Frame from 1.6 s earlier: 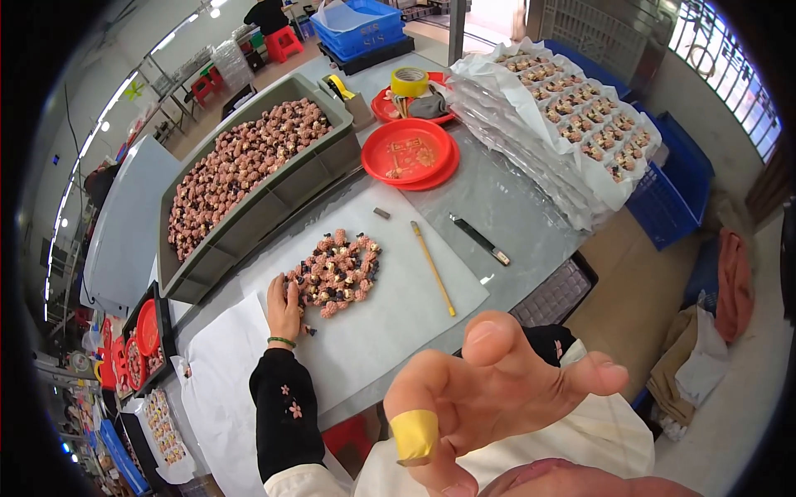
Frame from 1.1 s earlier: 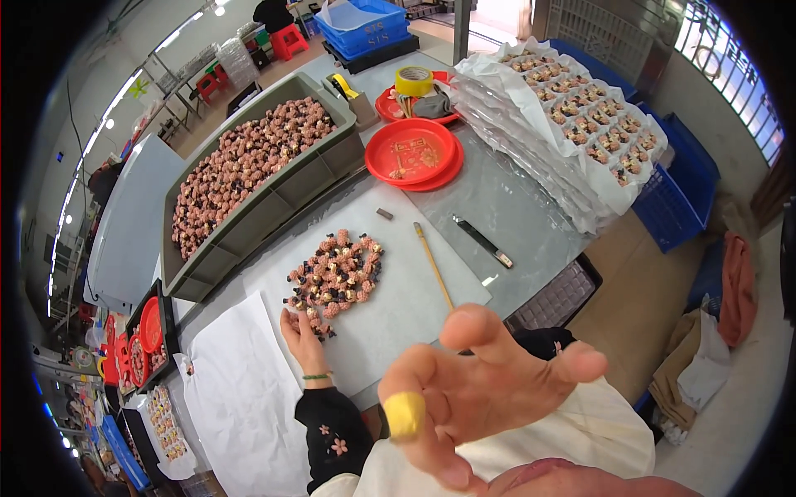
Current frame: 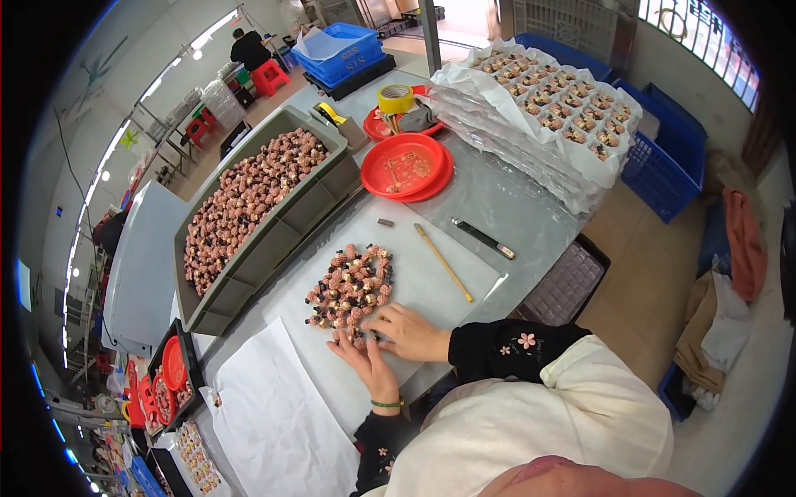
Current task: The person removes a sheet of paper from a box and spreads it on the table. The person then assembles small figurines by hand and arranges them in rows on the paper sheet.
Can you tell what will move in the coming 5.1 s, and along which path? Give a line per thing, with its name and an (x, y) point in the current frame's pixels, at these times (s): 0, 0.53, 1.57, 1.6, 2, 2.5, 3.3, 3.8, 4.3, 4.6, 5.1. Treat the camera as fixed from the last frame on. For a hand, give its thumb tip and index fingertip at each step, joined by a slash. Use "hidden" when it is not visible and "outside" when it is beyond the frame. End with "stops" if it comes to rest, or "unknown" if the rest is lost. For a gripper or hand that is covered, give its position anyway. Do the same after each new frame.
small pink and black figurine: hidden hidden (382, 346) (380, 345) (379, 343) (366, 352) (364, 348) (362, 345) (378, 322) (291, 360) (222, 387)
left hand: (371, 340)/(343, 327) (378, 351)/(351, 335) (372, 340)/(375, 324) (373, 341)/(375, 324) (379, 343)/(377, 328) (368, 348)/(366, 332) (378, 336)/(383, 328) (375, 337)/(375, 322) (404, 312)/(389, 289) (249, 299)/(234, 286) (232, 383)/(226, 383)
right hand: (383, 344)/(369, 325) (388, 334)/(382, 325) (393, 335)/(390, 337) (393, 335)/(390, 335) (398, 342)/(389, 330) (390, 343)/(380, 332) (396, 333)/(384, 320) (405, 330)/(396, 318) (407, 291)/(398, 290) (381, 328)/(370, 320) (374, 366)/(367, 362)

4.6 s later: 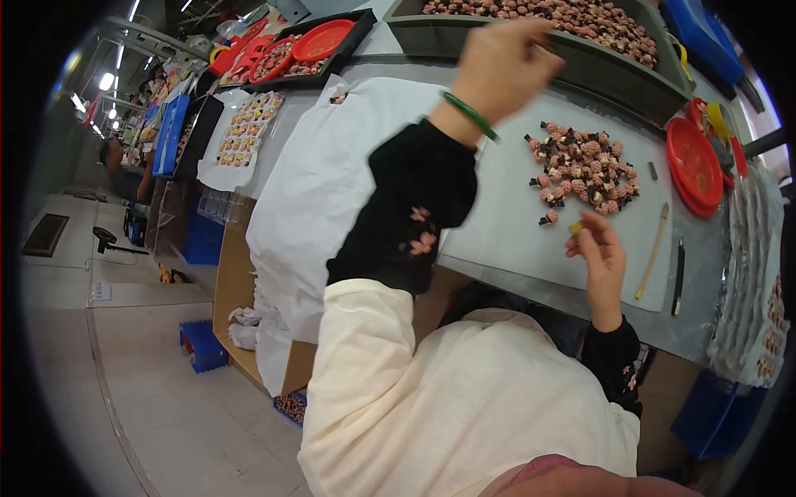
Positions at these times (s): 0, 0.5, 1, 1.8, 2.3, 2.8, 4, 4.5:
white paper sheet: (313, 199) (313, 199) (376, 184) stops
small pink and black figurine: (493, 148) (355, 93) (351, 99) (344, 110) stops
small pink and black figurine: hidden hidden (547, 215) (587, 215) (583, 230) (551, 222) (565, 227) (585, 232)
left hand: (545, 67)/(541, 41) (361, 100)/(354, 95) (348, 111)/(328, 101) (581, 204)/(580, 197) (576, 224)/(588, 211) (552, 202)/(565, 203) (571, 229)/(578, 220) (591, 236)/(596, 217)
right hand: (593, 230)/(588, 211) (539, 239)/(533, 227) (530, 248)/(528, 235) (597, 224)/(591, 215) (582, 244)/(606, 227) (593, 199)/(592, 183) (587, 245)/(598, 229) (600, 236)/(598, 233)

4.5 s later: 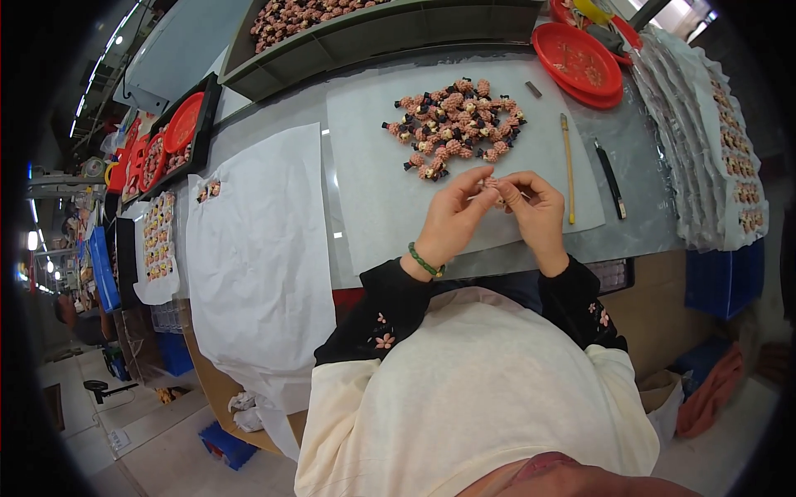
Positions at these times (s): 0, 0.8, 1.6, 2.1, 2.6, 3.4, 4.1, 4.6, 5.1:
white paper sheet: (259, 246) (259, 246) (278, 244) (236, 246) stops
small pink and black figurine: (479, 193) (216, 164) (219, 171) (224, 179) stops
small pink and black figurine: hidden hidden (417, 170) (451, 174) (449, 188) hidden hidden (423, 187) (435, 179)
left hand: (491, 191)/(491, 169) (222, 160)/(219, 161) (250, 171)/(230, 166) (447, 169)/(445, 165) (435, 185)/(443, 167) (418, 171)/(425, 163) (426, 174)/(433, 171) (443, 189)/(443, 169) (438, 183)/(435, 154)
right hand: (501, 187)/(499, 184) (547, 169)/(527, 164) (438, 177)/(426, 157) (452, 186)/(456, 150) (452, 198)/(462, 167) (451, 178)/(446, 162) (453, 191)/(451, 178) (458, 190)/(465, 157) (458, 189)/(458, 174)

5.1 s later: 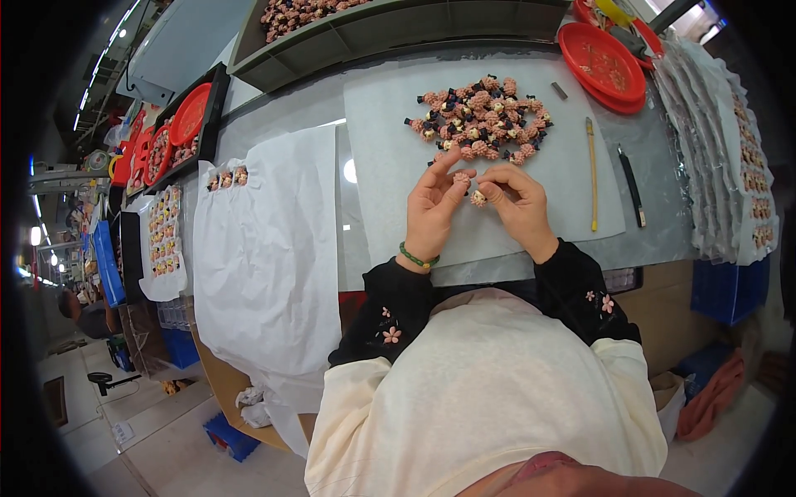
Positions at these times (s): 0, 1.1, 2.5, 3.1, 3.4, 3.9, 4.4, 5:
small pink and black figurine: (461, 180) (253, 162) (245, 168) stops
small pink and black figurine: hidden hidden (478, 172) (473, 181) (465, 177) (462, 178) (459, 180) (468, 179)
left hand: (462, 183)/(458, 153) (262, 160)/(255, 158) (465, 161)/(470, 158) (465, 172)/(473, 155) (454, 162)/(468, 151) (461, 166)/(472, 163) (475, 182)/(476, 163) (481, 181)/(482, 164)
right hand: (482, 190)/(482, 174) (513, 159)/(489, 160) (480, 179)/(489, 146) (479, 189)/(484, 166) (497, 111)/(503, 97) (482, 182)/(483, 157) (492, 187)/(496, 165) (499, 180)/(495, 169)

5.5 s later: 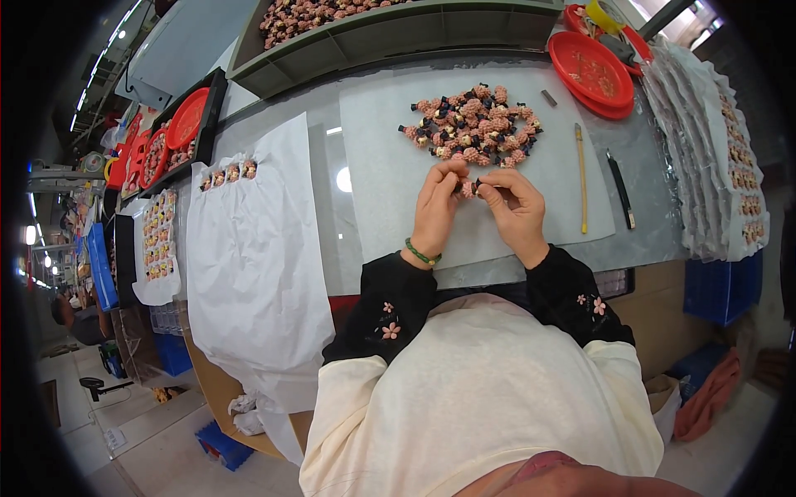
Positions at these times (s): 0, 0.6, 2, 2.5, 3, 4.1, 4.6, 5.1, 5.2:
white paper sheet: (255, 239) (255, 239) (235, 246) (265, 240) stops
small pink and black figurine: (458, 188) (477, 173) hidden (271, 147) stops
small pink and black figurine: hidden hidden hidden (481, 152) (467, 178) (454, 174) (454, 178) (455, 177) (462, 179)
left hand: (460, 175)/(466, 171) (483, 180)/(480, 152) (296, 137)/(262, 133) (416, 137)/(423, 132) (457, 180)/(462, 158) (454, 176)/(459, 157) (457, 183)/(455, 157) stops
right hand: (483, 189)/(482, 179) (500, 180)/(498, 165) (494, 176)/(495, 157) (487, 162)/(489, 147) (474, 189)/(480, 165) (470, 190)/(471, 171) (472, 190)/(474, 162) (474, 187)/(471, 174) (474, 184)/(471, 173)

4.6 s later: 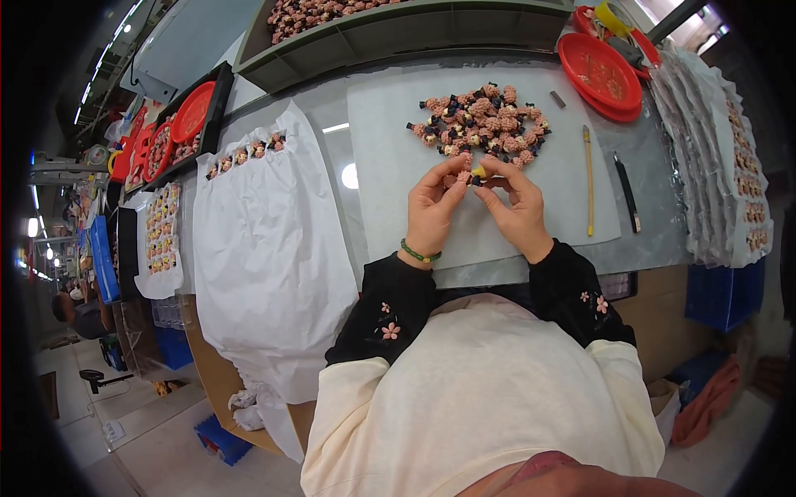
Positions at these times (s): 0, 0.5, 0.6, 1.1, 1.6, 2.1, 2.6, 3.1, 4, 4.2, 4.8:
small pink and black figurine: (463, 178) (464, 177) (470, 179) (399, 118) (200, 185) (202, 187) (205, 189) stops
small pink and black figurine: hidden hidden hidden hidden hidden hidden hidden (481, 164) (465, 171) (457, 173) (452, 177)
left hand: (464, 183)/(463, 157) (461, 181)/(462, 155) (465, 183)/(466, 159) (451, 100)/(442, 74) (205, 184)/(195, 178) (212, 187)/(206, 184) (241, 147)/(223, 137) (470, 158)/(476, 146) (455, 168)/(463, 153) (446, 160)/(459, 150) (470, 175)/(472, 163)
right hand: (480, 190)/(482, 162) (482, 187)/(479, 174) (482, 184)/(479, 173) (522, 159)/(496, 155) (511, 163)/(489, 160) (501, 166)/(482, 164) (489, 114)/(489, 97) (493, 157)/(484, 143) (483, 182)/(480, 168) (488, 147)/(482, 130) (485, 184)/(490, 157)

